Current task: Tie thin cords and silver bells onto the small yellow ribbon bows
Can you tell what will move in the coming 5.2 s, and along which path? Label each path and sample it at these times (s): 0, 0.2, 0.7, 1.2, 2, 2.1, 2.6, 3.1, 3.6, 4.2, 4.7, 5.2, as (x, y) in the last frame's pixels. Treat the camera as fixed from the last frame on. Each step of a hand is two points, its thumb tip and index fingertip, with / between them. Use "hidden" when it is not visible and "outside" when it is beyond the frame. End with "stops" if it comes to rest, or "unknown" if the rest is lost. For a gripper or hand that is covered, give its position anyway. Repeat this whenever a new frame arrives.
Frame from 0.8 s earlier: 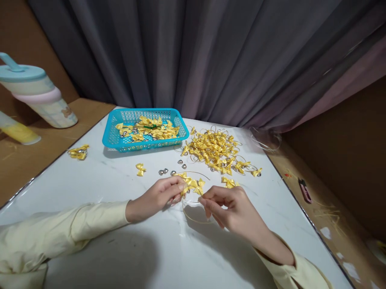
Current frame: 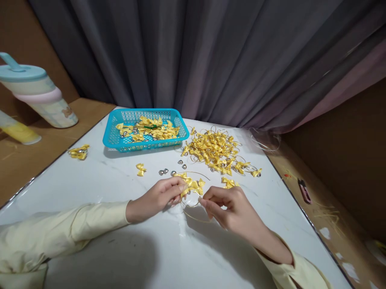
yellow ribbon bow with silver bell: (189, 188) (189, 188) (189, 188) (187, 186) (187, 186) (187, 187) (187, 186) (187, 186) (187, 187) (188, 190) (190, 196) (192, 202)
left hand: (187, 184)/(179, 196) (186, 184)/(179, 196) (187, 185)/(180, 196) (187, 182)/(181, 193) (187, 184)/(181, 194) (186, 184)/(182, 194) (187, 182)/(182, 192) (186, 183)/(181, 191) (186, 184)/(180, 192) (188, 185)/(182, 194) (189, 192)/(183, 203) (191, 198)/(181, 208)
right hand: (200, 198)/(205, 213) (199, 199)/(203, 212) (198, 198)/(202, 212) (197, 197)/(201, 212) (197, 199)/(201, 213) (197, 199)/(201, 213) (197, 197)/(201, 213) (196, 197)/(199, 212) (197, 195)/(200, 210) (198, 195)/(201, 209) (202, 202)/(205, 216) (203, 207)/(207, 223)

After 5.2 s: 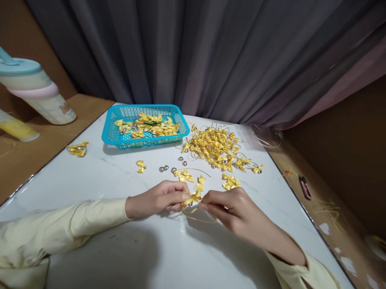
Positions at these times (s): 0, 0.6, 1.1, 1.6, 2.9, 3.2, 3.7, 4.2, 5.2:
yellow ribbon bow with silver bell: (192, 199) (192, 202) (192, 202) (190, 199) (187, 201) (187, 201) (186, 201) (186, 201) (188, 189)
thin gold cord: (195, 219) (197, 223) (197, 224) (195, 220) (193, 219) (193, 220) (192, 220) (192, 219) (190, 204)
left hand: (191, 195)/(182, 205) (191, 199)/(182, 208) (190, 198)/(181, 207) (189, 195)/(181, 204) (187, 197)/(180, 206) (186, 197)/(179, 206) (185, 198)/(179, 206) (187, 197)/(180, 205) (186, 190)/(180, 200)
right hand: (204, 204)/(208, 220) (204, 208)/(204, 222) (200, 206)/(210, 223) (196, 203)/(204, 215) (194, 203)/(198, 218) (193, 203)/(197, 216) (193, 204)/(197, 217) (191, 203)/(198, 215) (191, 193)/(194, 201)

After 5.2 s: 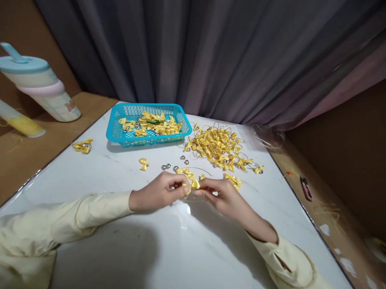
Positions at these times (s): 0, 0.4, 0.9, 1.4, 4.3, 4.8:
yellow ribbon bow with silver bell: (191, 186) (191, 184) (198, 170) (200, 169) (203, 181) (203, 191)
thin gold cord: (193, 201) (196, 189) (204, 172) (206, 175) (304, 144) (204, 204)
left hand: (189, 187)/(183, 196) (187, 186)/(182, 195) (195, 173)/(190, 181) (199, 171)/(192, 179) (202, 180)/(197, 187) (203, 194)/(196, 200)
right hand: (194, 190)/(197, 198) (199, 188)/(198, 194) (217, 179)/(209, 172) (212, 170)/(212, 168) (328, 130)/(365, 119) (237, 145)/(242, 140)

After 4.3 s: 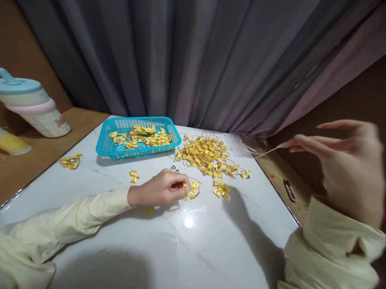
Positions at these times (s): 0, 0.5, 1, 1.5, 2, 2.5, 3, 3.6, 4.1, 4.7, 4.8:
yellow ribbon bow with silver bell: (189, 189) (191, 199) (191, 203) (191, 203) (190, 202) (190, 197) stops
thin gold cord: (268, 152) (193, 213) (192, 215) (192, 215) (191, 214) (189, 209) (196, 199) (196, 198) (186, 209) (189, 210) (190, 209)
left hand: (188, 188)/(183, 196) (190, 203)/(184, 209) (189, 207)/(183, 213) (189, 207)/(183, 213) (189, 206)/(181, 211) (189, 200)/(182, 206) (188, 200)/(182, 206) (188, 200)/(182, 207) (187, 198)/(181, 205) (187, 196)/(184, 205) (187, 194)/(183, 204)
right hand: (286, 139)/(311, 130) (222, 154)/(226, 149) (215, 158)/(213, 150) (215, 156)/(213, 150) (218, 151)/(215, 150) (204, 201)/(193, 193) (201, 201)/(209, 205) (201, 200)/(207, 204) (190, 197)/(200, 204) (190, 197)/(196, 207) (191, 196)/(196, 205)

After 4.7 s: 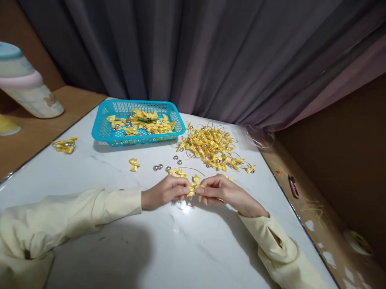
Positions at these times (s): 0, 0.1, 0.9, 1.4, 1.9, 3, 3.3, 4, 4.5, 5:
right hand: (195, 191)/(201, 200) (196, 189)/(201, 199) (195, 190)/(201, 196) (203, 194)/(196, 193) (203, 193)/(194, 193) (205, 191)/(195, 190) (225, 178)/(220, 162) (200, 195)/(198, 201) (197, 196)/(199, 209) (198, 197)/(200, 211)

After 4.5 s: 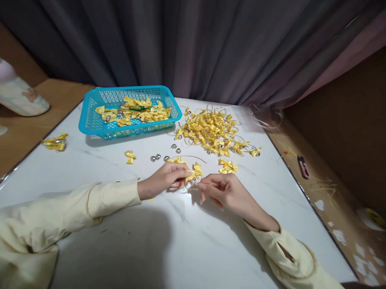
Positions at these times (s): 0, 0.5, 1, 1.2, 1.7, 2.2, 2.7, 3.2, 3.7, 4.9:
right hand: (196, 184)/(199, 197) (197, 185)/(201, 199) (197, 185)/(199, 197) (196, 185)/(198, 198) (194, 183)/(197, 198) (197, 183)/(196, 195) (195, 183)/(198, 199) (196, 183)/(195, 195) (198, 183)/(194, 189) (196, 183)/(198, 196)

